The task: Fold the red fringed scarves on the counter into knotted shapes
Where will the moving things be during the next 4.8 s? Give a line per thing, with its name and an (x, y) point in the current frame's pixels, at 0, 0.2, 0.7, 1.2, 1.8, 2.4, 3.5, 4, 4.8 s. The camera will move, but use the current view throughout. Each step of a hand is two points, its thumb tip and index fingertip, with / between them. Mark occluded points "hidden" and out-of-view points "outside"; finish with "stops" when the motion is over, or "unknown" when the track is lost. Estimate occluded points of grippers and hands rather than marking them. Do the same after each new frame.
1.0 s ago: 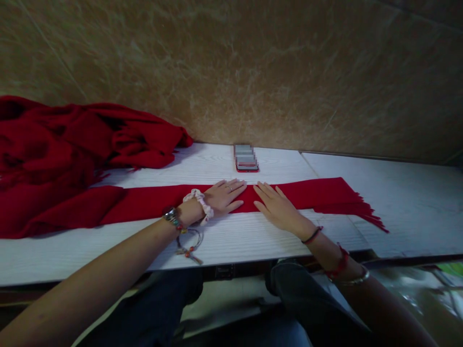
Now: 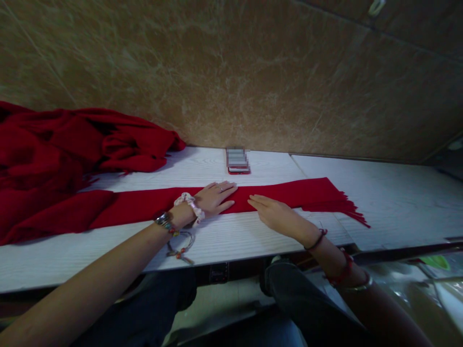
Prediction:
red fringed scarf: (159, 202) (159, 202) (159, 202) (159, 202) (159, 202) (159, 202) (186, 202) (178, 198) (178, 199)
left hand: (233, 202)/(237, 189) (233, 202)/(237, 189) (233, 202)/(237, 189) (234, 206)/(238, 191) (231, 202)/(236, 192) (231, 204)/(236, 190) (166, 204)/(179, 195) (223, 213)/(231, 200) (231, 208)/(233, 192)
right hand: (260, 211)/(246, 203) (260, 212)/(249, 202) (262, 210)/(251, 201) (265, 207)/(249, 201) (259, 211)/(248, 205) (269, 209)/(251, 203) (272, 198)/(269, 179) (285, 203)/(274, 192) (293, 189)/(287, 178)

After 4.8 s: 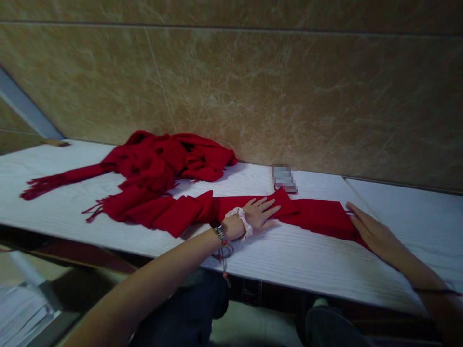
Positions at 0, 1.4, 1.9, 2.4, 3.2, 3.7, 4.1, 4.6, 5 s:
red fringed scarf: (231, 206) (228, 198) (232, 196) (233, 201) (225, 198) (221, 196) (224, 200) (261, 208) (258, 208)
left hand: (277, 224)/(278, 208) (280, 219)/(283, 209) (285, 209)/(284, 196) (279, 219)/(279, 205) unknown
right hand: (351, 218)/(342, 204) (343, 225)/(332, 211) (345, 225)/(331, 213) (318, 218)/(312, 203) (275, 217)/(268, 202) (252, 220)/(244, 210) (318, 178)/(303, 178) (297, 198)/(289, 191) (295, 202)/(285, 197)

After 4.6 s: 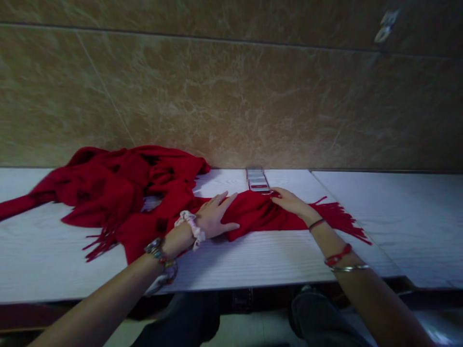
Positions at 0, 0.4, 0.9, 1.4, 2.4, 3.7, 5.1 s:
red fringed scarf: (239, 214) (237, 215) (230, 214) (220, 211) (226, 214) (211, 210) (211, 211)
left hand: (236, 227)/(235, 196) (206, 211)/(227, 201) (179, 205)/(204, 202) (142, 199)/(170, 187) (160, 213)/(190, 205) (267, 221)/(274, 210) (266, 226)/(265, 228)
right hand: (271, 199)/(264, 192) (270, 202)/(261, 199) (330, 207)/(317, 197) (294, 213)/(292, 210) (304, 209)/(304, 211) (346, 203)/(339, 197) (336, 229)/(326, 222)

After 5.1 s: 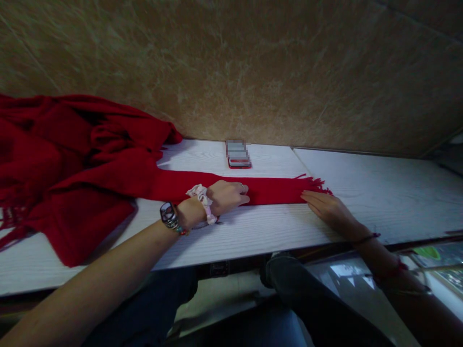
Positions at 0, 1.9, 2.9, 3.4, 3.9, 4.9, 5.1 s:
right hand: (308, 203)/(300, 197) (314, 197)/(302, 193) (321, 197)/(312, 192) (312, 195)/(304, 192) (313, 192)/(299, 190) (306, 193)/(299, 194) (314, 195)/(308, 196)

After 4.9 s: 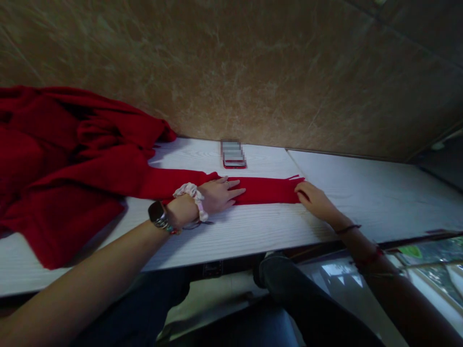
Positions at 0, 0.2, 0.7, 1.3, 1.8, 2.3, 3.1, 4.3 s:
left hand: (233, 201)/(243, 191) (227, 198)/(241, 190) (222, 195)/(241, 191) (224, 177)/(240, 177) (227, 199)/(235, 191) (232, 202)/(235, 193) (231, 202)/(234, 194) (218, 192)/(236, 187)
right hand: (299, 193)/(292, 194) (307, 195)/(302, 196) (310, 200)/(306, 199) (310, 203)/(300, 196) (297, 191)/(290, 189) (306, 179)/(300, 180) (300, 196)/(296, 184) (286, 200)/(269, 193)

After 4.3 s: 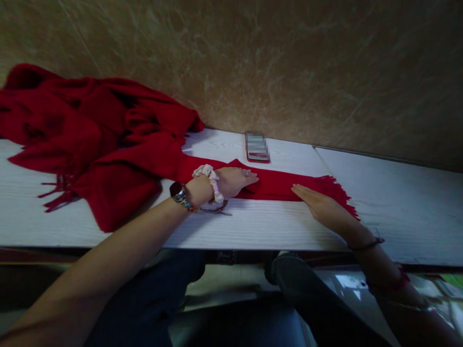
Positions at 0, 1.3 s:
red fringed scarf: (192, 169) (253, 182)
left hand: (241, 184)/(257, 181) (250, 192)/(261, 171)
right hand: (311, 201)/(291, 191) (319, 193)/(312, 181)

